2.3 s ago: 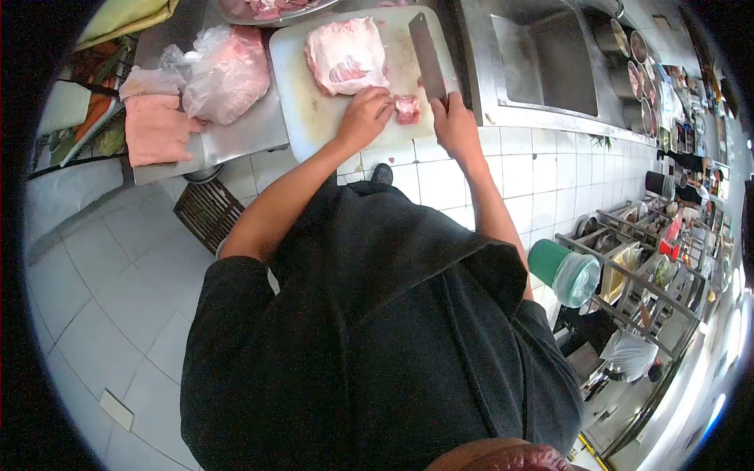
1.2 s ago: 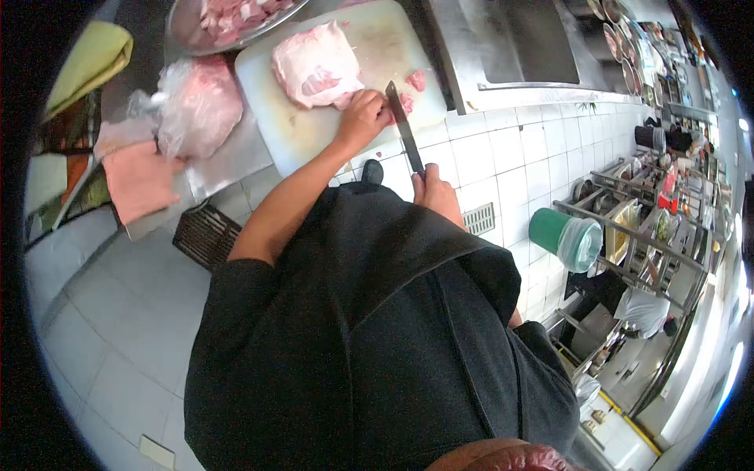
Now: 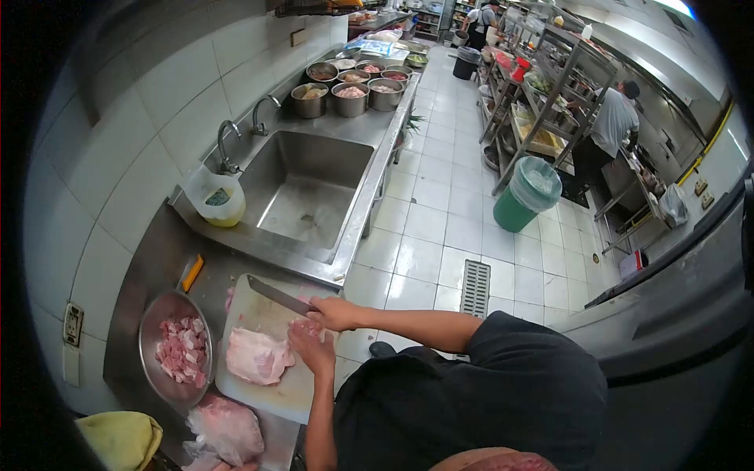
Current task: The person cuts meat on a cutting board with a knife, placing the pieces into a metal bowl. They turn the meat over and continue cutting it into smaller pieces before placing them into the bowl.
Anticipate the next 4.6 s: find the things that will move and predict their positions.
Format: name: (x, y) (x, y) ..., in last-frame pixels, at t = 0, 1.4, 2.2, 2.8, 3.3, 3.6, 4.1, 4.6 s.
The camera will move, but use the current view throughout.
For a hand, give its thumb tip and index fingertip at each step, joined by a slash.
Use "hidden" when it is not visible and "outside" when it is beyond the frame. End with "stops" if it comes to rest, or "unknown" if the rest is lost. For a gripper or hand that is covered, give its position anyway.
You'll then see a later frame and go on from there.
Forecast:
cleaver knife: (283, 298) (307, 323) (327, 322) (328, 316) (326, 314) (322, 316) (274, 335) (259, 347)
large slab of raw pork: (258, 356) (258, 356) (263, 355) (262, 357) (267, 359) (274, 343) (267, 343) (268, 344)
small piece of pork: (310, 326) (281, 320) hidden hidden hidden hidden hidden hidden
left hand: (318, 330)/(301, 322) (295, 326)/(275, 317) (258, 345)/(229, 336) (249, 341)/(234, 345) (254, 345)/(240, 347) (266, 329)/(256, 320) (250, 345)/(240, 340) (249, 340)/(240, 337)
right hand: (308, 316)/(315, 310) (337, 337)/(342, 339) (351, 342)/(357, 337) (359, 333)/(361, 325) (355, 331)/(357, 324) (351, 331)/(355, 327) (311, 350)/(319, 344) (290, 359)/(295, 351)

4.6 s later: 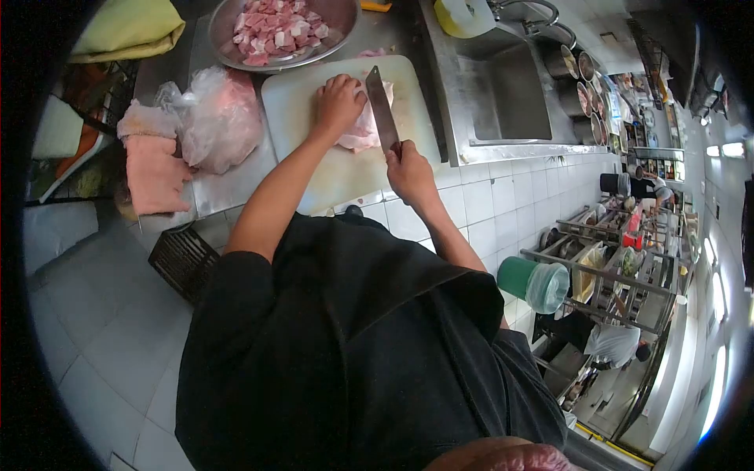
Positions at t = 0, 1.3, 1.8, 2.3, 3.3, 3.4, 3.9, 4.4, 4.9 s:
cleaver knife: (383, 112) (393, 113) (387, 97) (374, 85) (381, 133) (378, 121) (385, 177) (396, 142) (382, 121)
large slab of raw pork: (359, 115) (363, 118) (361, 115) (358, 112) (355, 119) (355, 117) (347, 117) (329, 122) (329, 122)
left hand: (361, 95)/(357, 83) (368, 97)/(363, 88) (367, 95)/(363, 86) (364, 95)/(361, 88) (357, 94)/(354, 86) (357, 93)/(355, 86) (348, 88)/(347, 79) (350, 131)/(349, 120) (349, 126)/(347, 120)
right hand: (391, 153)/(399, 154) (397, 165)/(402, 158) (388, 145)/(397, 138) (375, 122)/(389, 121) (379, 169)/(390, 170) (372, 161)/(384, 163) (393, 219)/(404, 220) (398, 181)/(407, 185) (381, 148)/(392, 148)

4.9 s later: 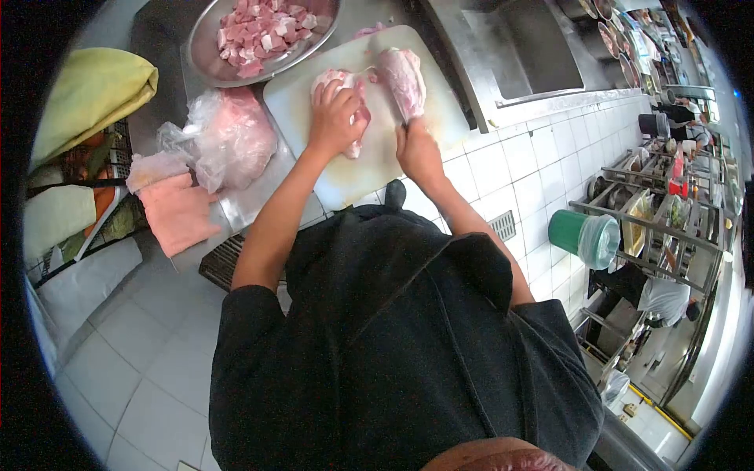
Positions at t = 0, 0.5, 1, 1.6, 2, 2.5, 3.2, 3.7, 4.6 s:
cleaver knife: (395, 101) (434, 133) (468, 136) (460, 136) (459, 138) (461, 137) (416, 99) (408, 82) (427, 73)
medium chunk of raw pork: (403, 80) (415, 75) (412, 92) (415, 99) (418, 67) (403, 102) (396, 98) (397, 101) (399, 105)
left hand: (360, 114)/(356, 108) (344, 106)/(341, 89) (404, 83)/(421, 78) (405, 98)/(417, 78) (434, 70)/(430, 50) (401, 109)/(376, 98) (397, 94)/(389, 84) stops
right hand: (399, 130)/(412, 127) (447, 178)/(453, 174) (472, 177)/(475, 173) (467, 175)/(467, 172) (467, 180)/(467, 170) (472, 176)/(477, 180) (430, 140)/(441, 140) (426, 119)/(438, 117) (431, 119)/(434, 115)

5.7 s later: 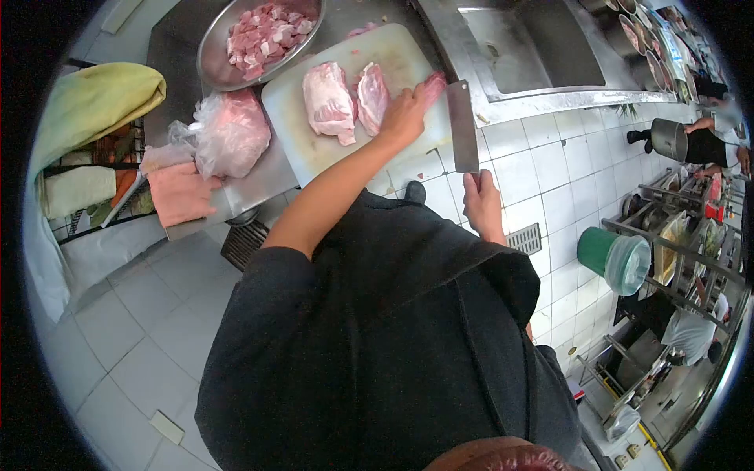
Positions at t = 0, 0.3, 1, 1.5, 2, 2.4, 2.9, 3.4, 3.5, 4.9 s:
cleaver knife: (463, 130) (432, 130) (417, 127) (471, 134) (476, 139) (462, 137) (436, 136) (407, 70) (406, 63) (425, 139)
large slab of raw pork: (329, 100) (329, 100) (309, 94) (304, 108) stops
thin strip of lean pork: (431, 88) (433, 88) (433, 88) (434, 90) (428, 95) (403, 112) (410, 111) (416, 99) (416, 90) (405, 113)
left hand: (413, 112)/(417, 95) (395, 134)/(408, 115) (304, 117)/(281, 88) (430, 111)/(441, 85) (416, 110)/(405, 101) (382, 120)/(374, 111) (407, 112)/(407, 102) (409, 115)/(412, 107) (406, 115)/(410, 105) (399, 116)/(396, 108)
right hand: (467, 175)/(472, 183) (447, 173)/(455, 175) (433, 169)/(441, 176) (475, 183)/(477, 188) (479, 185)/(482, 190) (470, 184)/(477, 189) (449, 180)/(459, 181) (412, 113)/(426, 108) (410, 103)/(425, 98) (439, 183)/(449, 183)

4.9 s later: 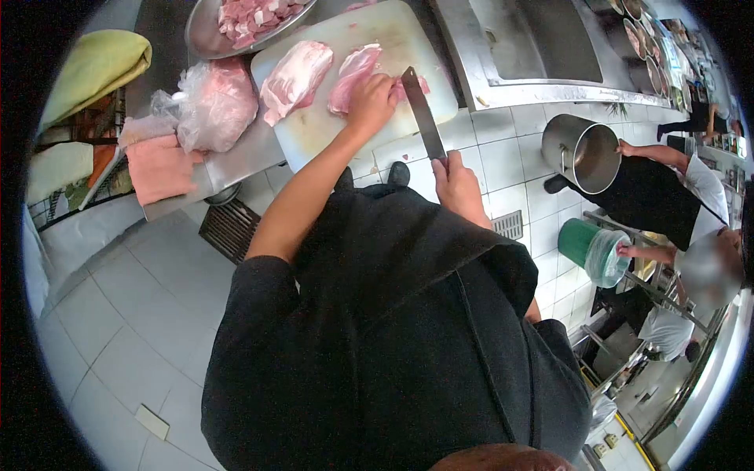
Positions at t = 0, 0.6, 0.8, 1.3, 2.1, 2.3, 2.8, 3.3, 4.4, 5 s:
cleaver knife: (424, 117) (390, 42) (390, 23) (410, 88) (387, 68) (398, 59) (410, 65) (387, 50) (433, 70) (422, 50)
thin strip of lean pork: (402, 89) (393, 99) (394, 95) (393, 96) (386, 99) (384, 95) (389, 98) (379, 86) hidden hidden
left hand: (396, 93)/(394, 84) (390, 100)/(394, 93) (388, 109)/(394, 103) (374, 100)/(378, 99) (379, 97)/(379, 94) (384, 95)/(379, 92) (377, 102)/(388, 92) (375, 64)/(383, 67) (378, 100)/(387, 86) (374, 102)/(380, 81)
right hand: (436, 163)/(446, 163) (397, 78)/(411, 78) (399, 53)/(412, 56) (419, 131)/(429, 137) (382, 95)/(399, 96) (396, 82)/(409, 88) (404, 105)/(413, 114) (397, 86)/(395, 96) (439, 110)/(440, 123) (428, 94)/(430, 107)

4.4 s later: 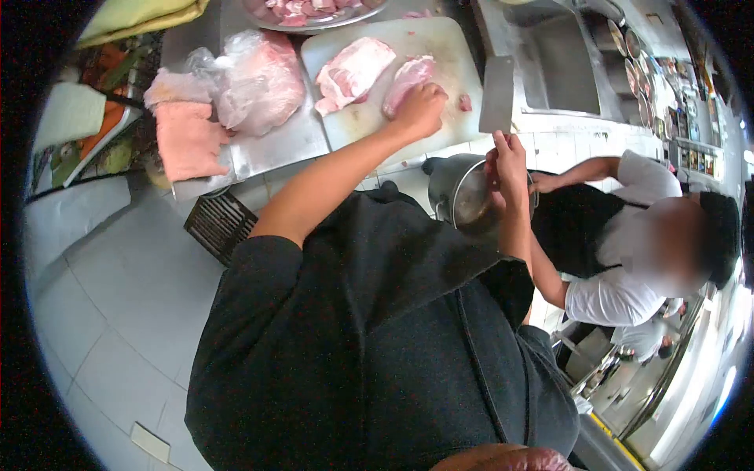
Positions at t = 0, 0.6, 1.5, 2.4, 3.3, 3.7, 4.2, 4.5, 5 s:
cleaver knife: (497, 97) (497, 79) (483, 112) (468, 90) (465, 81) (465, 107) (487, 114) (492, 112) (491, 107)
medium chunk of raw pork: (408, 82) (408, 82) (408, 82) (408, 82) (408, 78) (395, 69) (400, 83) stops
handful of pork cubes: (465, 102) (465, 102) (465, 102) (465, 102) (465, 102) (465, 102) (466, 75) (465, 65) hidden
left hand: (435, 111)/(444, 99) (431, 112)/(442, 94) (436, 108)/(436, 97) (436, 105)/(436, 92) (416, 75)/(423, 61) (409, 60)/(406, 55) (449, 93)/(451, 81) (440, 70)/(440, 68) (453, 61)/(450, 37)
right hand: (497, 133)/(495, 143) (497, 118)/(494, 129) (473, 145)/(475, 156) (455, 124)/(462, 133) (461, 125)/(466, 134) (462, 150)/(469, 160) (489, 149)/(488, 158) (497, 147)/(497, 155) (501, 144)/(499, 146)

